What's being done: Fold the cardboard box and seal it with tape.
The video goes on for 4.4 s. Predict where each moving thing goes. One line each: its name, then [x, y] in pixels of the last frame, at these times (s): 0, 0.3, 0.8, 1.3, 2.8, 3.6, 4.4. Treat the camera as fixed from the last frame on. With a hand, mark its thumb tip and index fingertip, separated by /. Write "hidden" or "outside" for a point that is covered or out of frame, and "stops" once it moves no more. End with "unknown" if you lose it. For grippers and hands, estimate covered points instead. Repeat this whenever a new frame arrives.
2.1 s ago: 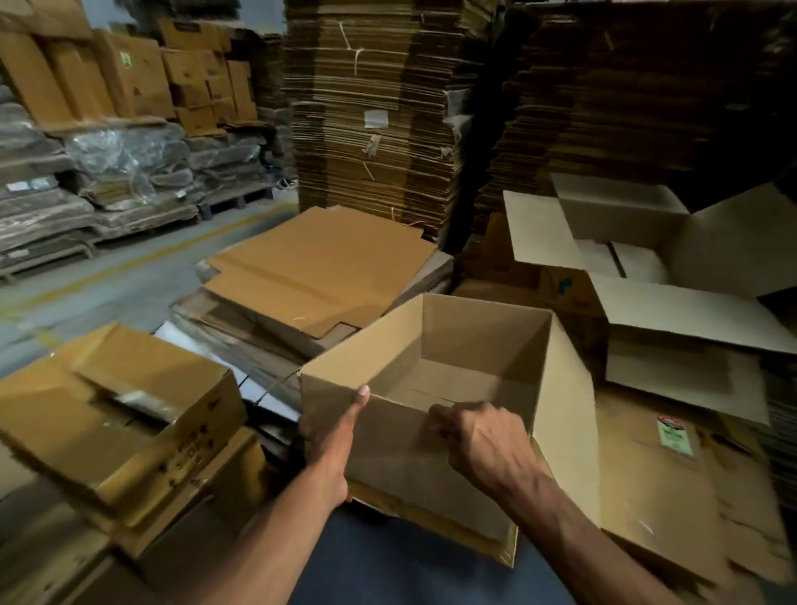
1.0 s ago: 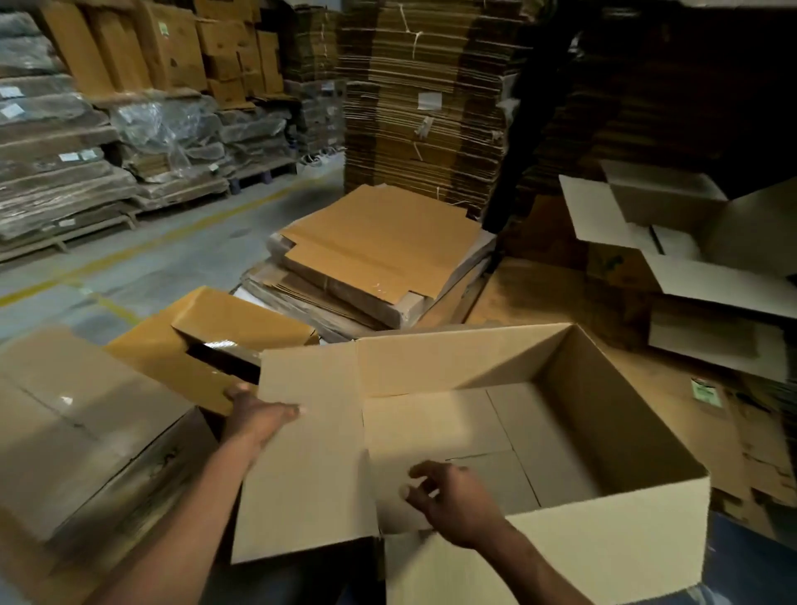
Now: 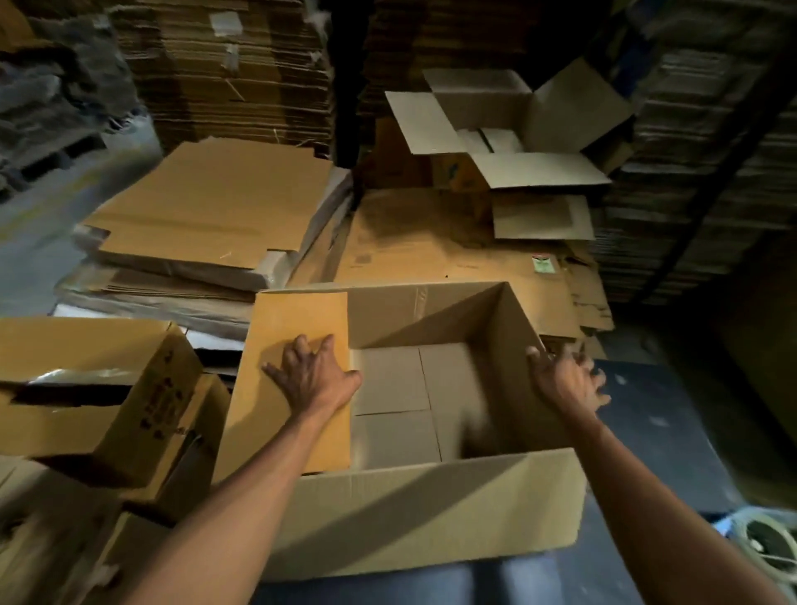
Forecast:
brown cardboard box: [405, 424] [408, 429] [404, 411] [406, 425] [404, 393] [376, 356] [397, 368]
left hand: [357, 375]/[332, 338] [353, 383]/[332, 344] [351, 378]/[331, 345] [353, 415]/[335, 385] [325, 343]/[314, 326] [174, 234]/[222, 256] [312, 368]/[292, 341]
right hand: [531, 353]/[560, 356] [576, 357]/[561, 404] [550, 367]/[587, 341] [462, 527]/[464, 433] [415, 364]/[413, 343] [330, 393]/[337, 340] [406, 357]/[414, 332]

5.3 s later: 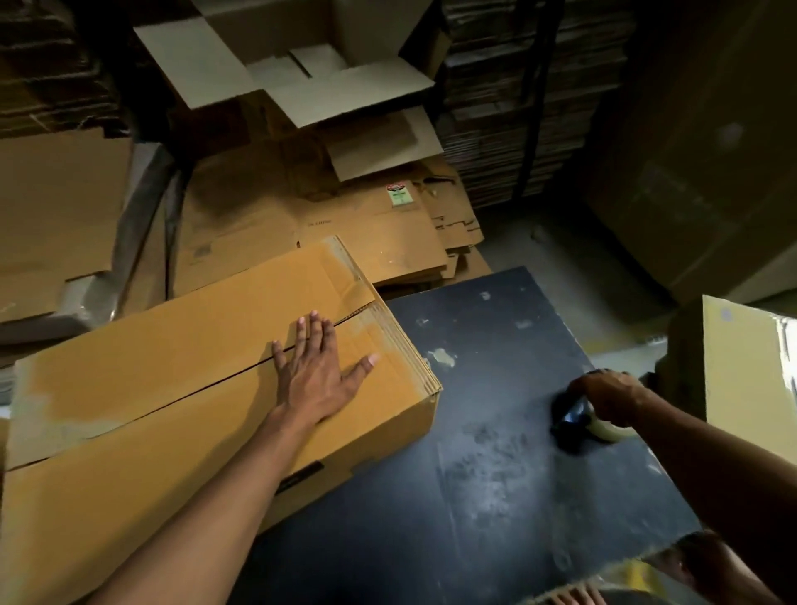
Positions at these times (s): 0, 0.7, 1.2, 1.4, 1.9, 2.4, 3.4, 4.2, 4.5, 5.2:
brown cardboard box: [218, 405] [272, 393] [324, 374] [325, 372] [308, 379] [305, 371] [305, 371] [305, 371] [305, 371] [279, 377]
blue tape dispenser with tape roll: [598, 418] [210, 296] outside outside outside outside outside outside outside outside
left hand: [371, 353]/[323, 318] [245, 397]/[203, 360] [116, 475]/[54, 441] [84, 463]/[59, 435] outside outside outside [43, 489]/[71, 499] [53, 506]/[51, 498] [47, 484]/outside
right hand: [591, 404]/[564, 390] [337, 275]/[334, 246] [99, 372]/[67, 337] [87, 384]/[56, 348] [48, 420]/[3, 369] outside [89, 432]/[59, 403] [84, 457]/[64, 423] [85, 457]/[65, 423] [88, 447]/[65, 419]

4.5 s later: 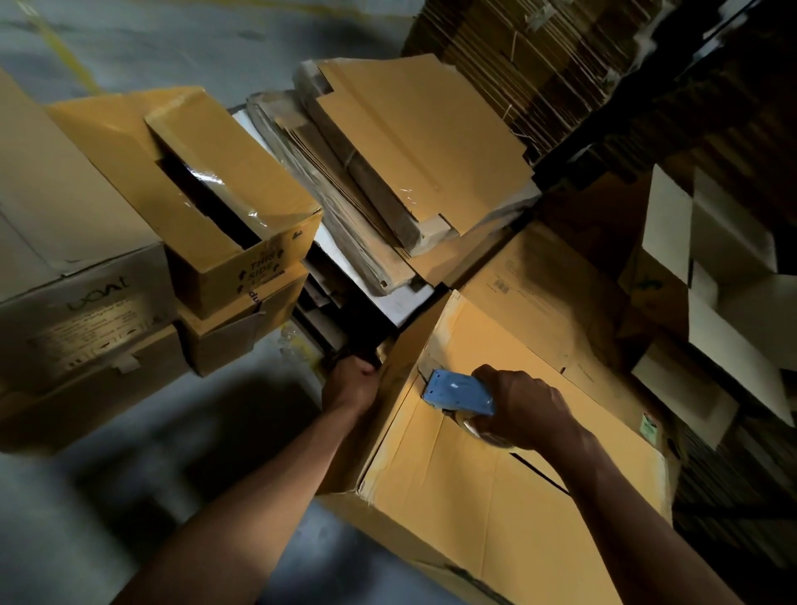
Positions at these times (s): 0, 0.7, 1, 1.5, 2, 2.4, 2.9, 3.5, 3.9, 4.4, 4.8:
brown cardboard box: [498, 455] [498, 458] [508, 466] [520, 475] [507, 475] [472, 467] [470, 470] [467, 478] [470, 475] [477, 477] [476, 474]
blue tape dispenser with tape roll: [463, 400] [470, 401] [493, 406] [581, 466] [548, 463] [507, 437] [541, 465] [546, 493] [547, 500] stops
left hand: [371, 376]/[378, 372] [450, 414]/[439, 332] [449, 440]/[448, 355] [455, 448]/[452, 358] [493, 488]/[471, 391] [432, 434]/[447, 363] [430, 435]/[448, 365] [499, 534]/[490, 437] [485, 500]/[468, 417] [466, 461]/[436, 379] [475, 453]/[436, 372]
right hand: [468, 419]/[474, 379] [476, 416]/[476, 377] [501, 423]/[494, 377] [593, 485]/[585, 420] [551, 489]/[554, 423] [495, 455]/[496, 414] [549, 475]/[526, 427] [555, 506]/[533, 463] stops

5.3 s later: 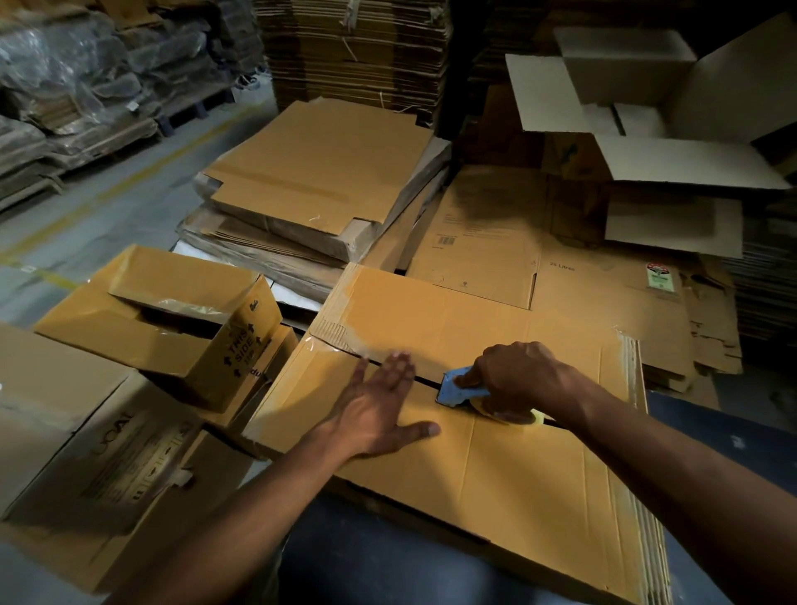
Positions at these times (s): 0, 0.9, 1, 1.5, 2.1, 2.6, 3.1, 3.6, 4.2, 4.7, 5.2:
blue tape dispenser with tape roll: [473, 392] [587, 431] [584, 433] [574, 433] [576, 434] [577, 435] [576, 434] [578, 435] [578, 436] [602, 446] [686, 480]
left hand: [435, 424]/[409, 358] [443, 443]/[432, 376] [445, 442]/[432, 375] [502, 469]/[463, 394] [458, 417]/[424, 384] [543, 456]/[510, 408] [435, 431]/[413, 378] [486, 461]/[440, 390] [433, 410]/[384, 359] [563, 495]/[532, 414] [587, 494]/[551, 413]
right hand: [479, 397]/[454, 369] [606, 446]/[559, 398] [597, 445]/[556, 402] [578, 438]/[549, 404] [583, 436]/[550, 400] [581, 436]/[550, 403] [581, 434]/[552, 402] [584, 435]/[549, 402] [582, 437]/[549, 406] [615, 453]/[571, 409] [683, 478]/[632, 437]

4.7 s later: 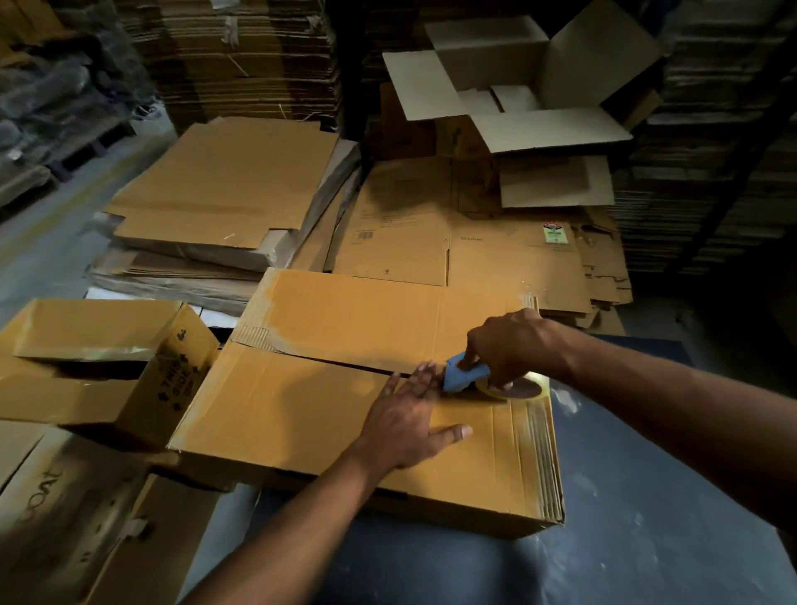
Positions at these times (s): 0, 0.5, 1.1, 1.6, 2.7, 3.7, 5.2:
brown cardboard box: [380, 387] [380, 385] [339, 386] [345, 389] [352, 392] [397, 401] [556, 436]
blue tape dispenser with tape roll: [488, 378] [557, 388] [510, 413] [543, 414] [649, 446] [599, 501] [670, 487]
left hand: [466, 428]/[436, 368] [482, 421]/[450, 363] [461, 459]/[450, 387] [493, 469]/[457, 385] [501, 453]/[476, 393] [527, 459]/[521, 403] [645, 507]/[616, 418]
right hand: [497, 380]/[462, 354] [550, 386]/[513, 365] [485, 401]/[480, 385] [539, 418]/[497, 390] [645, 458]/[582, 409] [580, 485]/[565, 470] [596, 466]/[583, 457]

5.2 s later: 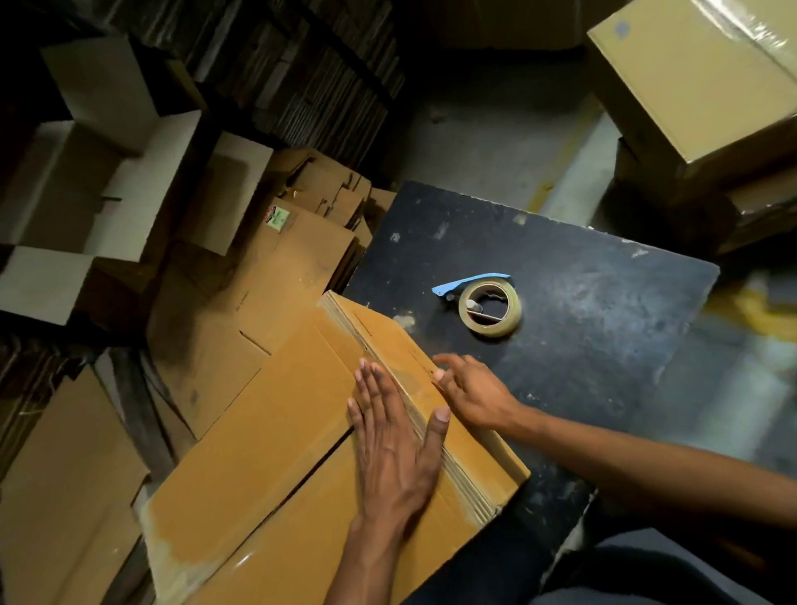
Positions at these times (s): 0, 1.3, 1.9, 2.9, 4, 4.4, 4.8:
brown cardboard box: [330, 468] [271, 537] [265, 547] outside [223, 591] [283, 524] [278, 526]
left hand: [436, 409]/[367, 365] [323, 535]/[291, 500] [308, 567]/[276, 507] outside [122, 592]/[119, 570] [319, 570]/[300, 514] [358, 560]/[334, 527]
right hand: [434, 368]/[434, 360] [330, 428]/[343, 319] [301, 485]/[302, 366] outside/[107, 573] [188, 560]/[190, 507] [298, 383]/[294, 346] [311, 357]/[309, 308]

